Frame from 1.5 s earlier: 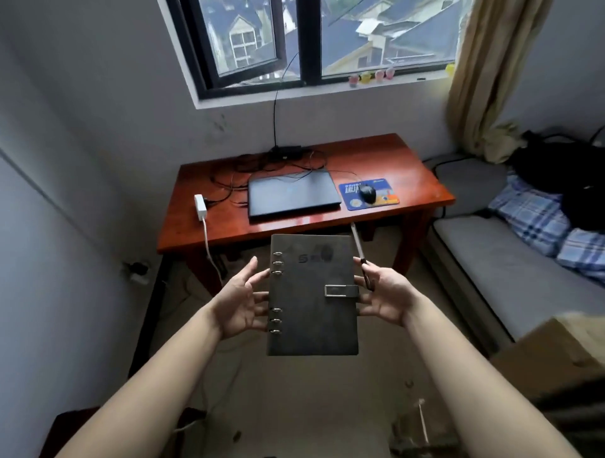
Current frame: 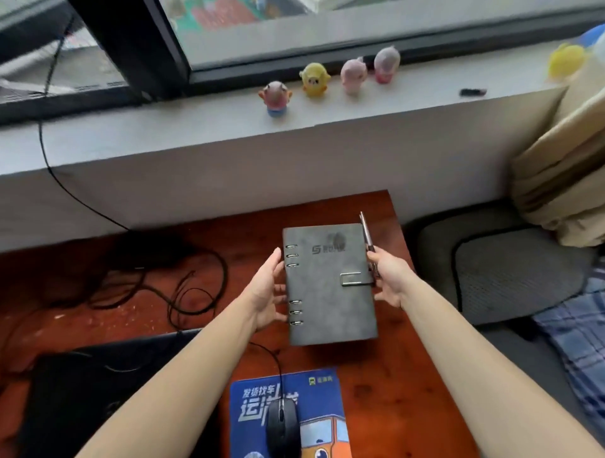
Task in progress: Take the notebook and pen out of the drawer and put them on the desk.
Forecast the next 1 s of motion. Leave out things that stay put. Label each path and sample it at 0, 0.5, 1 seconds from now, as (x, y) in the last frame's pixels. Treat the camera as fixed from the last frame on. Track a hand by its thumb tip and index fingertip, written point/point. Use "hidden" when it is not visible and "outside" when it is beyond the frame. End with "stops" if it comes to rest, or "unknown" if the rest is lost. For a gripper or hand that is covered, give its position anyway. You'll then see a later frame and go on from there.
pen with black grip: (369, 244) (368, 255) (323, 284)
left hand: (280, 249)/(299, 259) (283, 261)/(287, 278) (249, 308)/(240, 291)
right hand: (364, 255)/(353, 250) (365, 268)/(355, 263) (314, 294)/(322, 289)

